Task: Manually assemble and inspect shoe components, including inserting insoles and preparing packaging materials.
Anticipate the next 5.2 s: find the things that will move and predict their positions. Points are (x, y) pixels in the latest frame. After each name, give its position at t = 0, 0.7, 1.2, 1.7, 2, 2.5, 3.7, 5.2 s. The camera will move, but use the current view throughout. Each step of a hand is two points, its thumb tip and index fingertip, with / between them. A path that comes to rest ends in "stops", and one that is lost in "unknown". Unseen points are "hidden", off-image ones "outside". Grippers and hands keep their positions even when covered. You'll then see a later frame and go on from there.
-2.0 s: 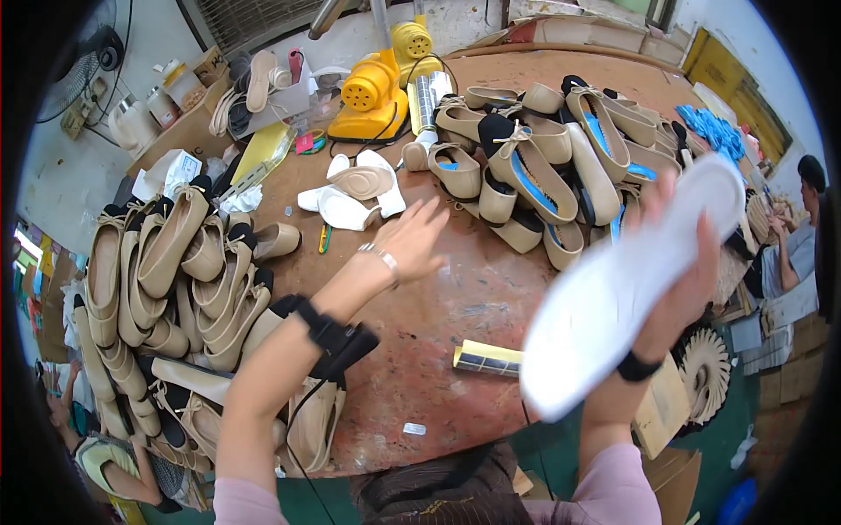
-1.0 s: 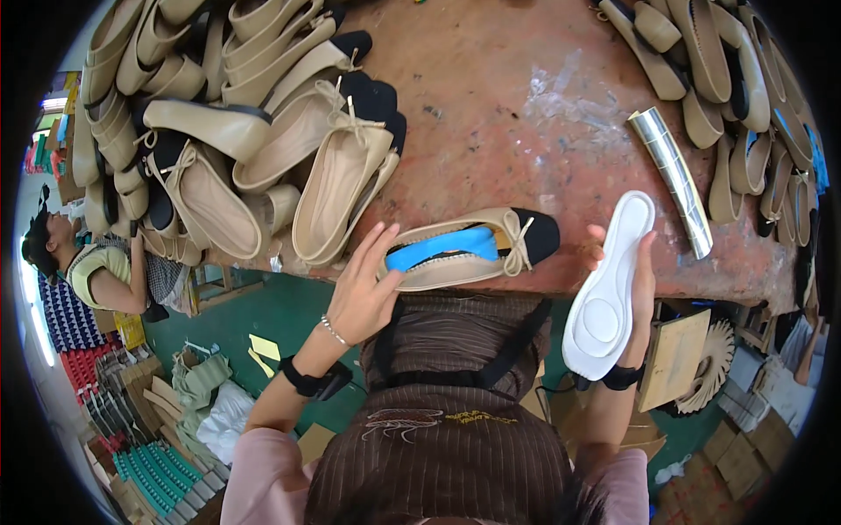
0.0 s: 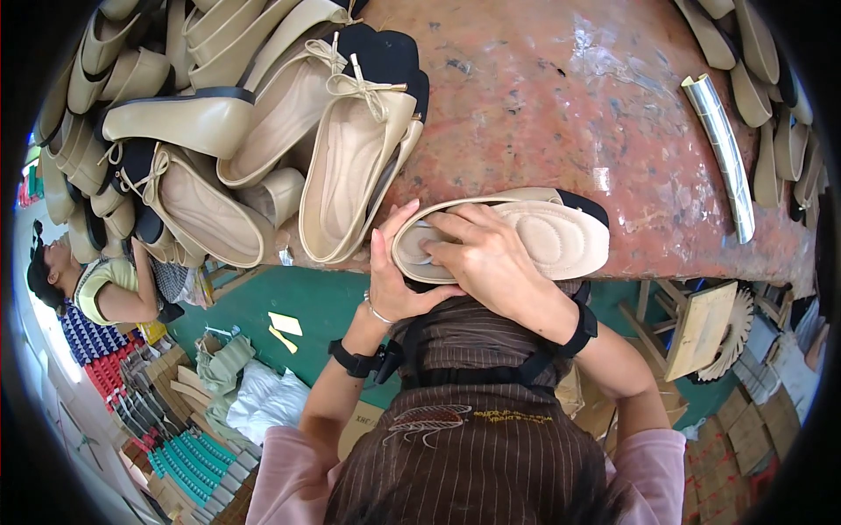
beige flat shoe with black toe and bow: (491, 228) (493, 234) (503, 236) (542, 197) (538, 196) (543, 190) (340, 135) (339, 127)
beige insole with white underside: (515, 241) (512, 235) (519, 213) (532, 261) (533, 209) (545, 196) (337, 157) (337, 141)
beige insole with white underside: hidden hidden hidden hidden hidden hidden outside (649, 347)
left hand: (462, 287)/(367, 222) (420, 272)/(412, 249) (446, 283)/(437, 275) (499, 303)/(498, 286) (510, 301)/(511, 258) (503, 303)/(512, 275) (349, 257)/(333, 249) (520, 255)/(527, 217)
right hand: (452, 268)/(434, 248) (449, 270)/(424, 251) (519, 223)/(505, 199) (536, 278)/(536, 262) (548, 194)/(540, 150) (537, 236)/(546, 175) outside (678, 274)/(648, 240)

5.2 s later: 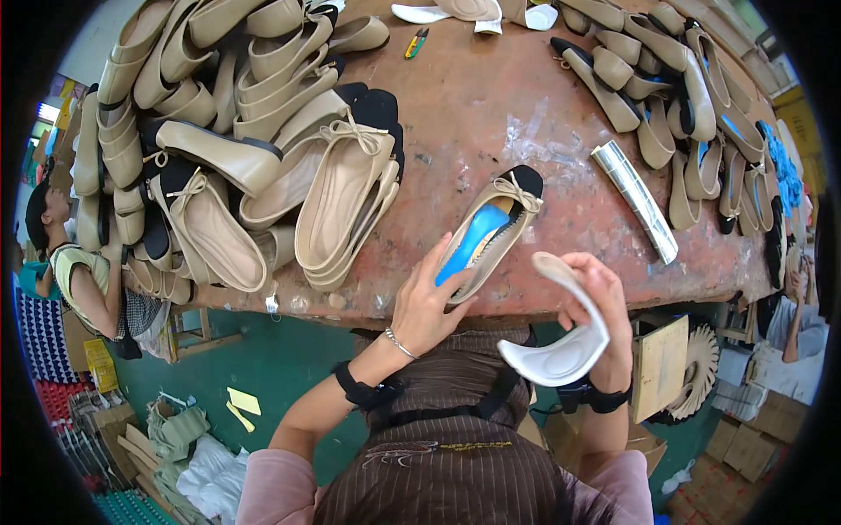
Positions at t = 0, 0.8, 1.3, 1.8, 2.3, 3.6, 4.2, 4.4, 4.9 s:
beige flat shoe with black toe and bow: (486, 236) (414, 283) (436, 279) (447, 280) (446, 260) (477, 242) (477, 246) (475, 242) (357, 110)
beige insole with white underside: (578, 335) (462, 265) (443, 269) (440, 269) (438, 257) (463, 249) (468, 249) (469, 255) (346, 124)
left hand: (468, 300)/(471, 266) (414, 318)/(361, 258) (418, 324)/(342, 272) (396, 310)/(382, 266) (426, 313)/(401, 281) (469, 341)/(460, 312) (470, 339)/(462, 301) (473, 339)/(469, 302) (333, 234)/(310, 229)
right hand: (582, 270)/(560, 260) (455, 291)/(434, 272) (411, 308)/(394, 290) (405, 316)/(381, 305) (452, 266)/(439, 256) (459, 261)/(461, 238) (468, 235)/(474, 220) (472, 245)/(477, 233) (560, 101)/(558, 81)

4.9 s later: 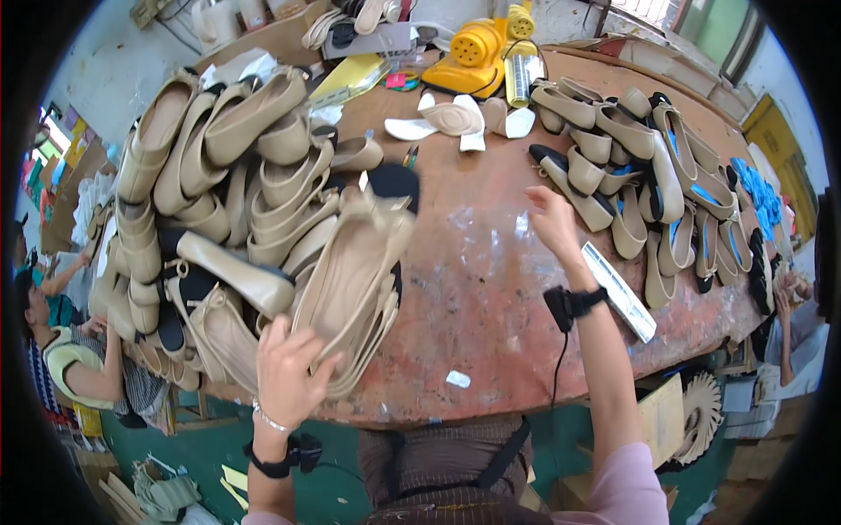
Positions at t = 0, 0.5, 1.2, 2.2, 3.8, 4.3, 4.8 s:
beige flat shoe with black toe and bow: (355, 262) (331, 316) (357, 304) (345, 309) stops
beige flat shoe with black toe and bow: hidden hidden hidden (485, 317) (433, 389) (436, 389) (461, 361)
beige insole with white underside: (347, 276) (328, 331) (345, 320) (339, 327) stops
beige insole with white underside: (453, 118) (445, 115) (590, 202) (568, 360) (441, 387) (437, 393) (457, 353)
left hand: (340, 362)/(319, 359) (350, 378)/(299, 351) (381, 373)/(325, 357) (470, 379)/(467, 369) (412, 434)/(378, 378) (386, 404)/(381, 390) (460, 431)/(450, 396)
right hand: (532, 212)/(529, 191) (450, 148)/(456, 141) (591, 179)/(594, 178) (597, 363)/(566, 360) (411, 422)/(392, 409) (432, 412)/(411, 401) (470, 328)/(474, 300)

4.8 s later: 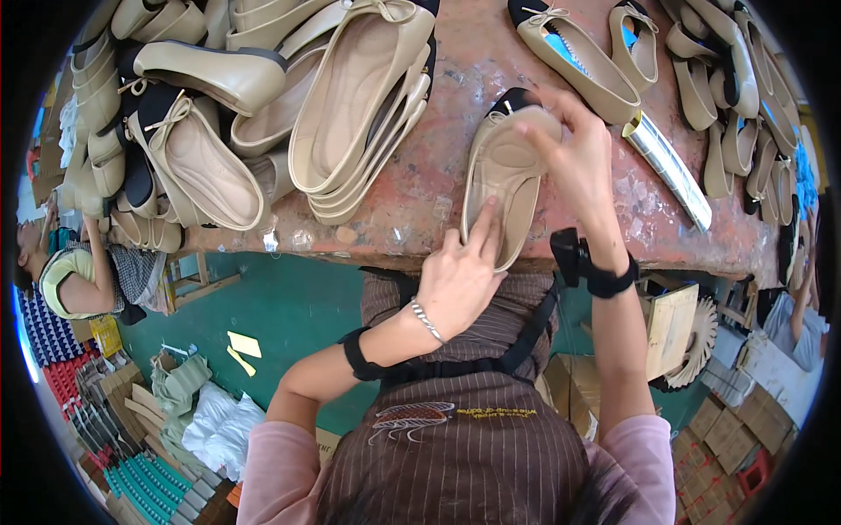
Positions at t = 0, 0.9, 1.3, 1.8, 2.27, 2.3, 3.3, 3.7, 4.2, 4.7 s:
beige flat shoe with black toe and bow: (357, 85) (357, 85) (357, 85) (357, 85) (357, 85) (357, 85) (392, 81) (379, 71) stops
beige flat shoe with black toe and bow: (503, 184) (502, 170) (502, 162) (497, 148) (306, 48) (309, 49) (318, 60) stops
beige flat shoe with black toe and bow: (576, 59) (576, 59) (576, 59) (576, 59) (554, 58) (552, 57) (523, 79) (520, 58) (534, 172) (534, 172)
beige insole with white underside: (509, 164) (500, 185) (499, 173) (489, 160) (283, 69) (286, 70) (305, 88) (302, 76) stops
beige insole with white underside: outside outside outside outside outside outside outside (663, 122) (515, 247) (449, 284)
left hand: (492, 276)/(487, 226) (494, 276)/(487, 235) (492, 278)/(481, 250) (466, 288)/(459, 251) (319, 181)/(303, 163) (324, 176)/(309, 160) (383, 204)/(273, 205) (543, 154)/(540, 118) (476, 264)/(480, 230) (417, 252)/(450, 240)
right hand: (529, 136)/(537, 102) (502, 176)/(503, 152) (493, 185)/(504, 137) (614, 109)/(596, 88) (550, 107)/(557, 106) (545, 105)/(552, 102) outside (688, 131)/(664, 91) (565, 270)/(541, 221) (461, 313)/(449, 255)

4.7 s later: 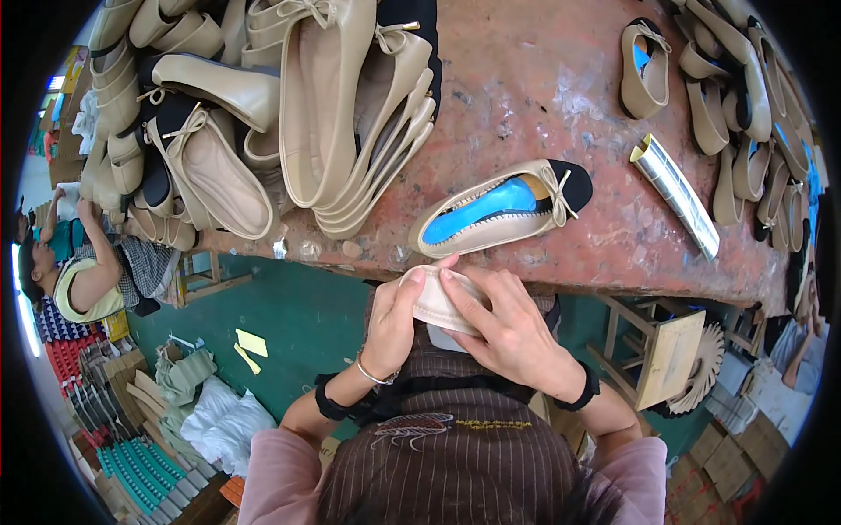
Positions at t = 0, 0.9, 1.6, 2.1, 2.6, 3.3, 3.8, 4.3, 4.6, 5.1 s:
beige flat shoe with black toe and bow: (499, 210) (479, 215) (474, 214) (471, 220) (502, 198) (517, 184) (521, 159) (512, 167) (505, 170) (504, 175)
beige insole with white underside: (444, 302) (507, 234) (489, 224) (485, 226) (506, 191) (514, 199) (525, 174) (513, 183) (503, 188) (505, 193)
left hand: (416, 269)/(450, 259) (443, 276)/(379, 192) (437, 284)/(402, 194) (412, 235)/(409, 216) (496, 287)/(497, 230) (511, 286)/(506, 268) (517, 278)/(512, 267) (516, 280)/(507, 274) (516, 280)/(507, 272) (510, 283)/(509, 265)
right hand: (456, 331)/(445, 274) (454, 260)/(437, 236) (430, 264)/(404, 243) (461, 252)/(443, 237) (531, 201)/(536, 175) (512, 202)/(517, 166) (525, 197)/(530, 163) (514, 208)/(515, 174) (495, 208)/(494, 175) (493, 188)/(489, 158)

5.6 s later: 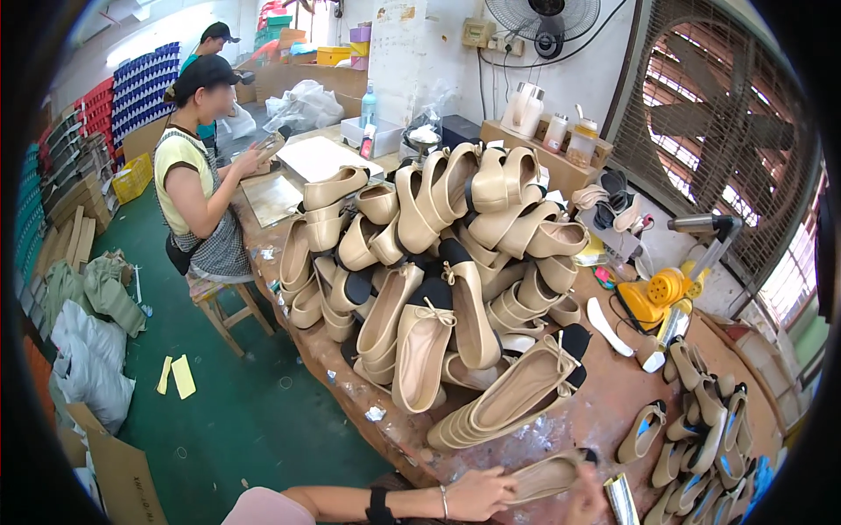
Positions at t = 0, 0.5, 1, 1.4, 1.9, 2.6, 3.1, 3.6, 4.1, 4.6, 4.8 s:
beige flat shoe with black toe and bow: (528, 383) (528, 383) (507, 389) (483, 374) (476, 370) (476, 370) (476, 370) (476, 370) (476, 370) hidden hidden
beige flat shoe with black toe and bow: (545, 476) (557, 367) (532, 364) (527, 349) (559, 368) stops
beige flat shoe with black toe and bow: (643, 432) (643, 432) (643, 432) (643, 432) (633, 424) (517, 488) (489, 479) (494, 479) (493, 484) (532, 484) (530, 478)
beige insole with white underside: (539, 480) (554, 373) (524, 371) (518, 352) (557, 375) stops
beige insole with white underside: (607, 328) (607, 328) (607, 328) (623, 323) (700, 502) (599, 524) (521, 487) (512, 484) (508, 483) (541, 469) (546, 473)
left hand: (504, 506)/(511, 502) (499, 412)/(489, 407) (474, 431)/(443, 379) (475, 423)/(434, 372) (607, 475)/(632, 449) (487, 491)/(493, 484) (468, 500)/(472, 444) (464, 503)/(473, 442) (465, 470)/(467, 460) (491, 514)/(499, 502) (493, 518)/(491, 512)
right hand: (575, 485)/(573, 473) (595, 500)/(594, 489) (614, 385)/(614, 376) (611, 350)/(620, 335) (692, 513)/(694, 505) (608, 506)/(615, 491) (482, 491)/(483, 478) (468, 487)/(467, 470) (480, 494)/(471, 481) (563, 459)/(584, 444) (547, 476)/(556, 464)

